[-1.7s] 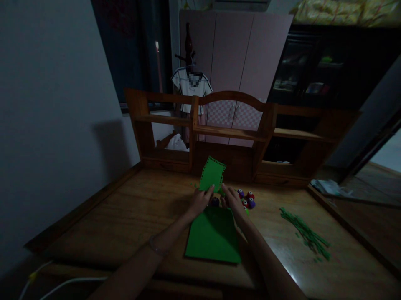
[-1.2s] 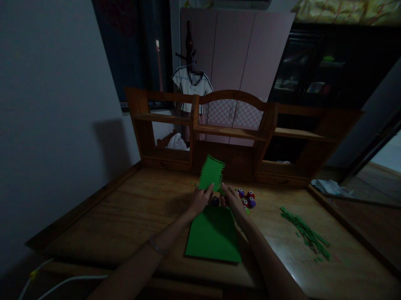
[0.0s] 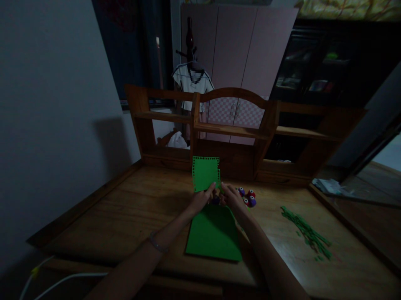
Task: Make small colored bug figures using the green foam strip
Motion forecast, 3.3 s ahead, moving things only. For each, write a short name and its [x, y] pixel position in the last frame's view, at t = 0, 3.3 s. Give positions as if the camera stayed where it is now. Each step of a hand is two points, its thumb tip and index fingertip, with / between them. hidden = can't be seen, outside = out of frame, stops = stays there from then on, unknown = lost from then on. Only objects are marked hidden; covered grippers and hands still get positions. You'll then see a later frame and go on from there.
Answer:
small green sheet with punched border: [206, 174] [215, 178]

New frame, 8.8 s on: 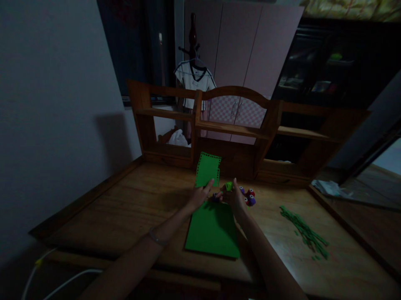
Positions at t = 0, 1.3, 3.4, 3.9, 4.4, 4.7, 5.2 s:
lime green craft punch: [229, 186] [232, 185] [237, 184] [241, 183] [243, 182] stops
right hand: [236, 178]/[224, 189] [237, 180]/[227, 188] [244, 178]/[236, 183] [249, 178]/[240, 182] [252, 179]/[242, 181] stops

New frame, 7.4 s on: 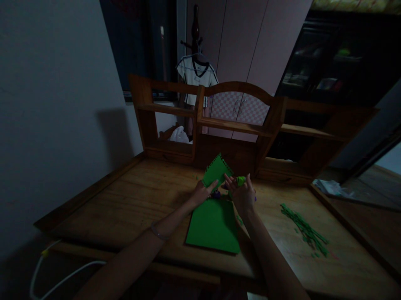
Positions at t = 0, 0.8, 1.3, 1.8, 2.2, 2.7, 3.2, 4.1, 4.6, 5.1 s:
right hand: [249, 175]/[240, 180] [255, 176]/[244, 180] stops

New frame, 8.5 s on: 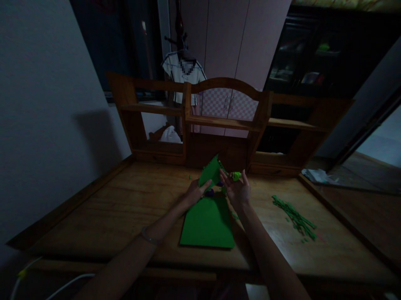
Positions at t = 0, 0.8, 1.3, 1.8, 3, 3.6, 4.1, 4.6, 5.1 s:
small green sheet with punched border: [211, 172] [212, 173] [212, 173] hidden hidden [201, 167] stops
lime green craft punch: [236, 176] [237, 176] [237, 176] [237, 176] [239, 176] [236, 176] [232, 175] [223, 178] [217, 180]
right hand: [244, 171]/[236, 176] [244, 171]/[236, 176] [245, 171]/[236, 175] [244, 171]/[237, 175] [245, 171]/[238, 174] [244, 172]/[230, 176] [239, 172]/[231, 178] [228, 174]/[223, 175] [217, 183]/[217, 179]

